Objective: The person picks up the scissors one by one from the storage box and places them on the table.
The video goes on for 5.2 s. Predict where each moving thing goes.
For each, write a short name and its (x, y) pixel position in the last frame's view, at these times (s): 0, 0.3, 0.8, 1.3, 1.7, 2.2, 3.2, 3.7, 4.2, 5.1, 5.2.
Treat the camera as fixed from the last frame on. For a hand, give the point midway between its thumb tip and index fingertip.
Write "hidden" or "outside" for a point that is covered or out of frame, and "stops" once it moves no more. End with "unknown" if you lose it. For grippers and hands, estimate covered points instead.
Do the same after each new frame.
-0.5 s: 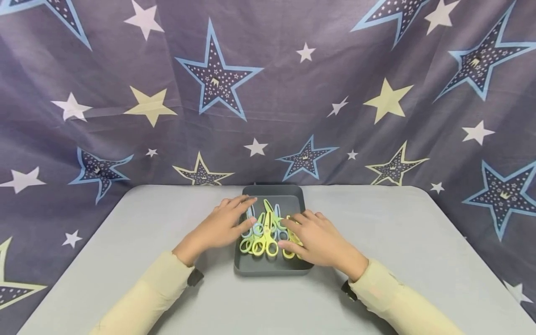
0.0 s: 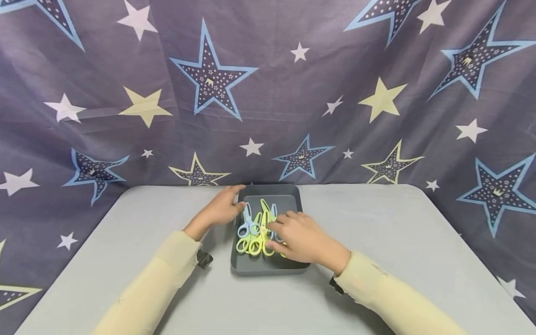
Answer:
yellow scissors: (263, 238) (263, 238) (259, 240) (258, 239) (259, 238) (261, 234) (263, 230) (268, 216) (283, 203) (311, 195) (312, 195)
right hand: (260, 235) (256, 237) (253, 243) (251, 246) (254, 244) (256, 245) (256, 243) (261, 231) (274, 218) (301, 205) (302, 205)

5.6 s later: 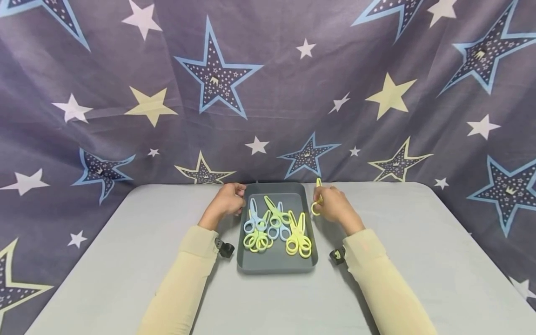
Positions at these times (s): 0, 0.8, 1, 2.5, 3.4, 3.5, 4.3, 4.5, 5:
yellow scissors: (318, 195) (322, 203) (322, 203) (333, 209) stops
right hand: (309, 205) (314, 207) (313, 209) (282, 235) (284, 240) (284, 240) (280, 240) stops

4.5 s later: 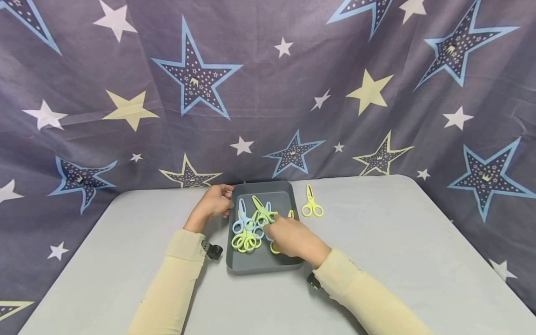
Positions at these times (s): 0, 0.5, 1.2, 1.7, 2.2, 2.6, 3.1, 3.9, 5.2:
yellow scissors: (278, 235) (276, 234) (274, 235) (274, 227) (279, 212) (293, 196) (320, 186) (330, 195) (330, 201)
right hand: (268, 240) (266, 239) (264, 240) (264, 237) (269, 224) (282, 209) (308, 194) (320, 202) (320, 209)

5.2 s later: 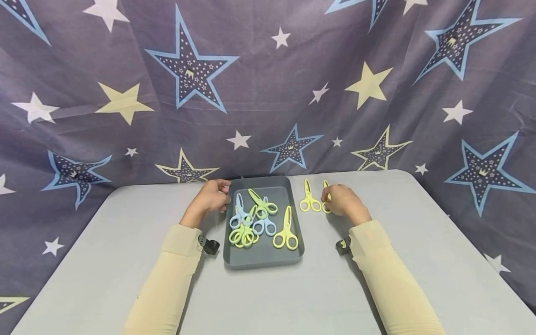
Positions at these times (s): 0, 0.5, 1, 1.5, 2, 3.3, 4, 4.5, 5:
yellow scissors: (286, 232) (286, 232) (286, 232) (286, 232) (286, 232) (280, 227) (277, 230) stops
right hand: (318, 204) (314, 191) (295, 198) (278, 214) (270, 227) (267, 242) (265, 232) stops

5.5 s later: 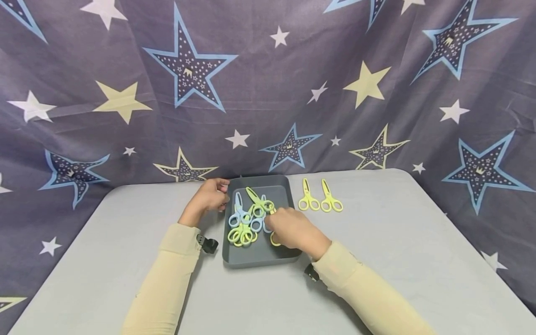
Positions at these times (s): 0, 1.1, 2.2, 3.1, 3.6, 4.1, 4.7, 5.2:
yellow scissors: (276, 226) (300, 188) (341, 183) (348, 194) stops
right hand: (271, 233) (291, 201) (331, 190) (339, 200) (340, 202) (336, 189) (307, 190) (286, 198)

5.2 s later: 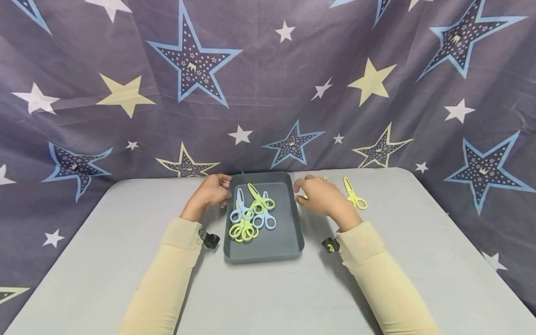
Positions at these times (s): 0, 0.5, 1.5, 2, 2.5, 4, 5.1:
green scissors: (260, 200) (260, 200) (257, 198) (256, 197) (256, 197) (259, 196) (272, 189)
right hand: (288, 195) (266, 203) (249, 201) (245, 206) (245, 206) (255, 207) (265, 201)

